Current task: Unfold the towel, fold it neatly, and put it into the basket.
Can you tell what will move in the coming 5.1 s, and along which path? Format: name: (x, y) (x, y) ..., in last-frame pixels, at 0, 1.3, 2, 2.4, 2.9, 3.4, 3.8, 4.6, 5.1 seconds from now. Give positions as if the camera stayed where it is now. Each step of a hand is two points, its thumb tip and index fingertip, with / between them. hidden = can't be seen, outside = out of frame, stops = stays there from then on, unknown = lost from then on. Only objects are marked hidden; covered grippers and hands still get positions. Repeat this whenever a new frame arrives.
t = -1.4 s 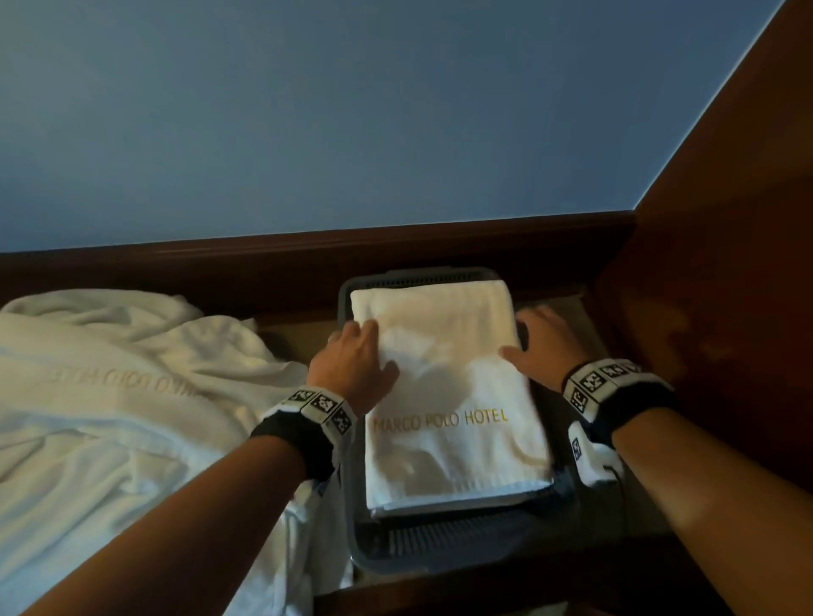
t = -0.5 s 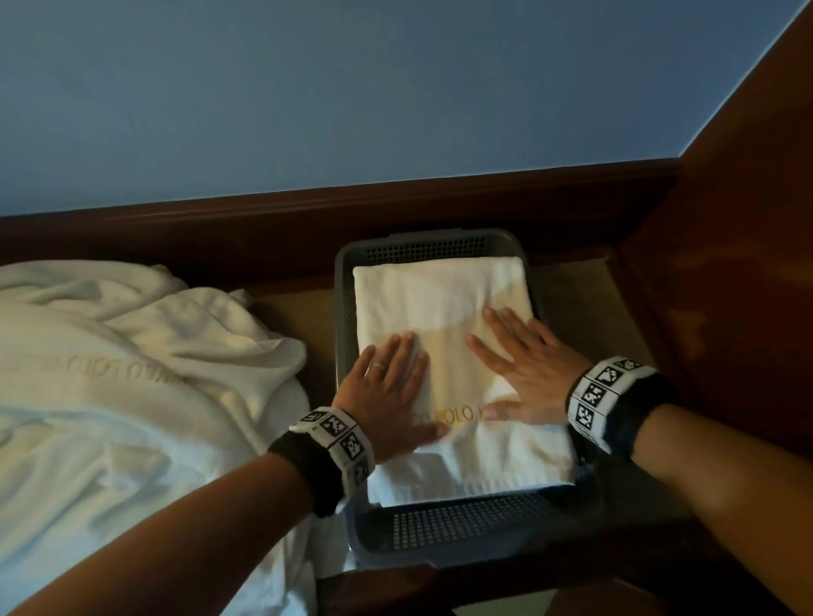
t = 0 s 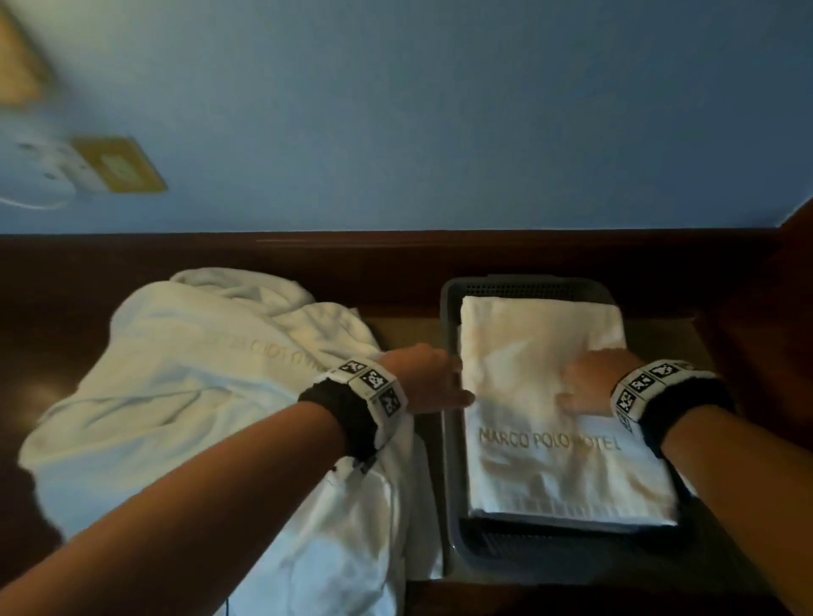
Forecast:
white hotel towel with gold lettering: (229, 375) (273, 407) outside outside outside outside outside outside outside
left hand: (475, 396)/(458, 375) (208, 333)/(212, 297) outside unknown
right hand: (552, 397)/(561, 376) (262, 305)/(261, 292) outside outside unknown

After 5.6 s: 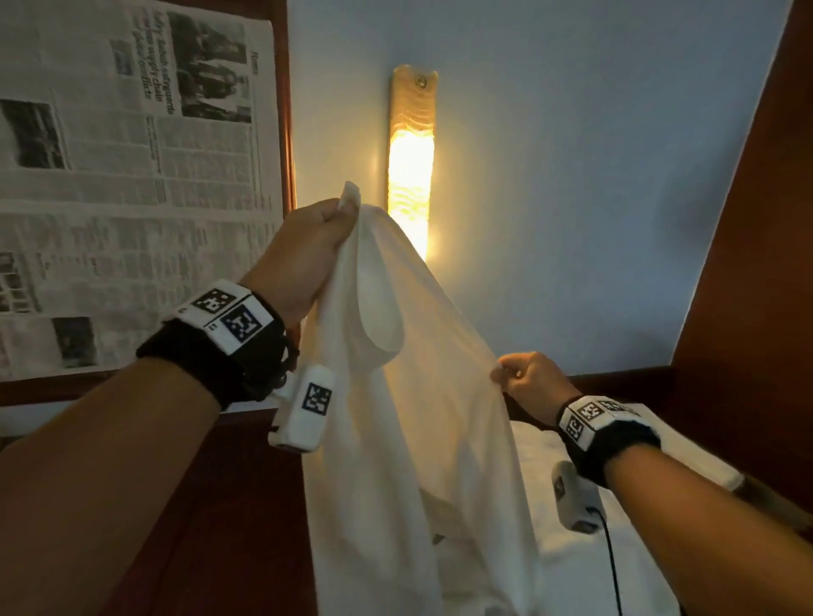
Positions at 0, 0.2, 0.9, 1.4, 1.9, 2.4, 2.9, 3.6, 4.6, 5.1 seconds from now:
white hotel towel with gold lettering: (413, 425) (414, 416) (418, 493) outside outside outside outside outside hidden hidden
left hand: (357, 197)/(378, 226) (375, 218)/(404, 237) (392, 248)/(418, 260) (248, 270)/(239, 345) outside outside outside outside unknown
right hand: (493, 375)/(490, 389) (495, 297)/(483, 301) (410, 223)/(415, 253) (306, 361)/(315, 374) (383, 432)/(362, 425) outside (225, 496)/(250, 506) outside unknown

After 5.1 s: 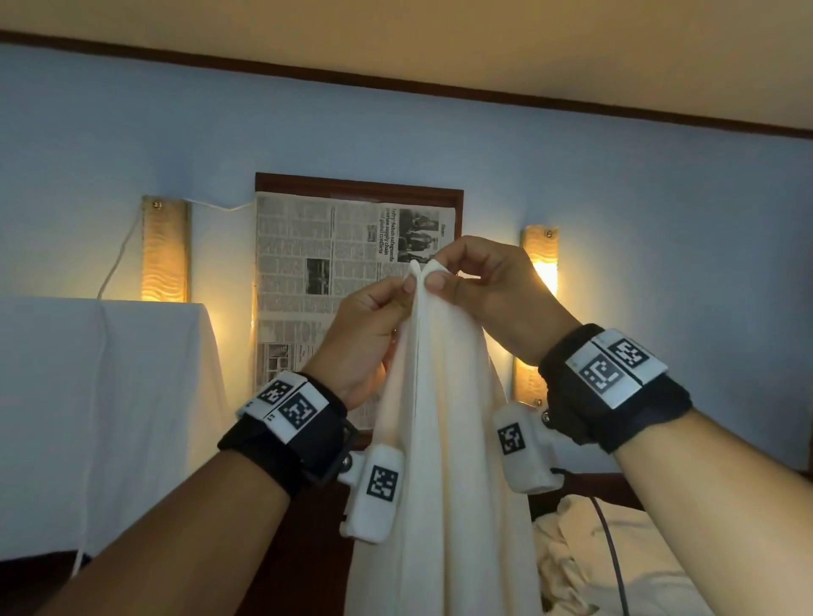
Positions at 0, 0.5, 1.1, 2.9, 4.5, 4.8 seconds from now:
white hotel towel with gold lettering: (438, 464) (443, 467) (437, 498) outside (446, 615) outside
left hand: (417, 289)/(437, 292) (437, 294)/(445, 302) (428, 329)/(435, 352) (412, 419)/(402, 446) unknown
right hand: (426, 277)/(433, 277) (434, 277)/(424, 275) (435, 311)/(441, 316) (499, 565)/(499, 577) outside outside

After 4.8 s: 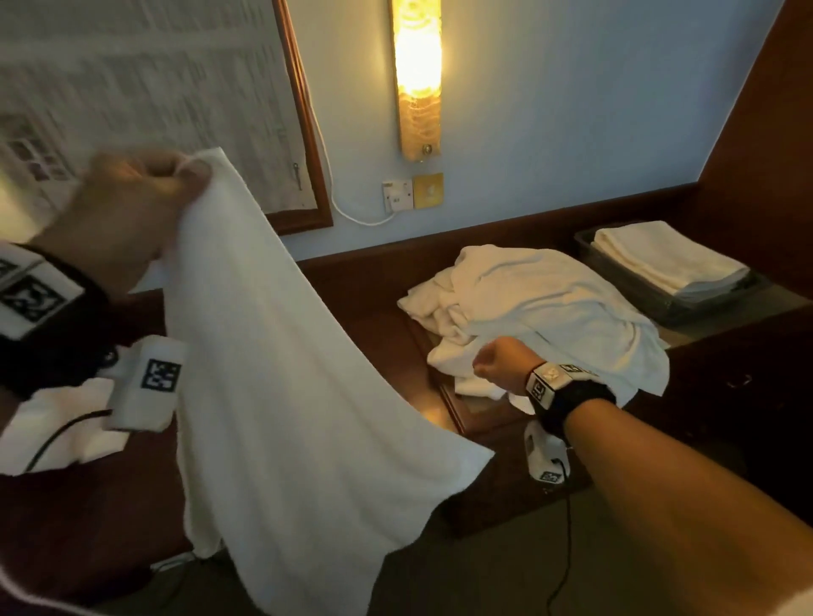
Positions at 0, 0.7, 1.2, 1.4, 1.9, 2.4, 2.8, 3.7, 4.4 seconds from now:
white hotel towel with gold lettering: (292, 406) (205, 363) (184, 275) (160, 248) (156, 230) (185, 230) (251, 243) (307, 311) (157, 310)
left hand: (213, 154)/(222, 185) (129, 110)/(162, 133) (62, 87)/(59, 89) (82, 95)/(77, 83) (80, 103)/(99, 152) (104, 164)/(112, 195) (158, 180)/(163, 213) (234, 234)/(242, 242) (27, 364)/(30, 388)
right hand: (475, 370)/(475, 374) (143, 117)/(173, 124) outside outside outside outside outside (228, 121)/(236, 111) outside

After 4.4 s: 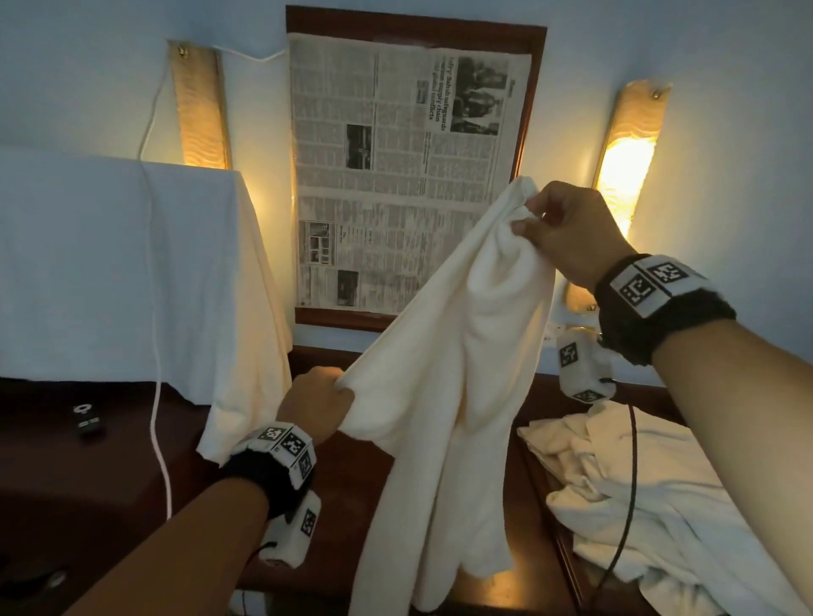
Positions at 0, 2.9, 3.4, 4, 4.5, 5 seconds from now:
white hotel towel with gold lettering: (451, 387) (389, 468) (400, 512) (395, 504) (397, 493) (399, 481)
right hand: (514, 219)/(524, 214) (548, 378)/(551, 371) (463, 498)/(475, 477) (459, 457)/(475, 440) (457, 528)/(474, 495) (452, 482)/(468, 453)

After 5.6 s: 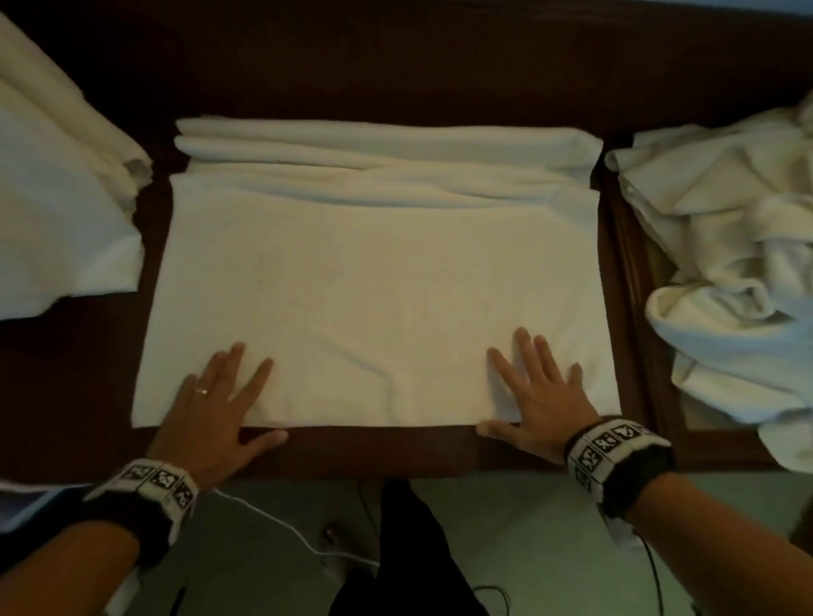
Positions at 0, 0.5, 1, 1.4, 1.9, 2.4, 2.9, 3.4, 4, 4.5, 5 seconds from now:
white hotel towel with gold lettering: (381, 279) (377, 321) (378, 343) (377, 362) (384, 313) (386, 288) (373, 340) (373, 331) (365, 331) (370, 359) (378, 352)
left hand: (282, 433)/(264, 362) (185, 535)/(236, 457) (177, 505)/(200, 487) (160, 468)/(176, 477) (175, 320)/(200, 323) (257, 335)/(239, 286) (279, 458)/(242, 390) (312, 400)/(281, 338) (321, 421)/(292, 355) (292, 411)/(274, 378) (274, 248)/(273, 213)
right hand: (479, 427)/(495, 348) (544, 510)/(513, 439) (573, 494)/(559, 483) (599, 464)/(583, 459) (584, 315)/(567, 315) (550, 304)/(547, 277) (457, 437)/(483, 375) (378, 413)/(388, 351) (492, 387)/(506, 341) (506, 400)/(497, 378) (511, 246)/(497, 219)

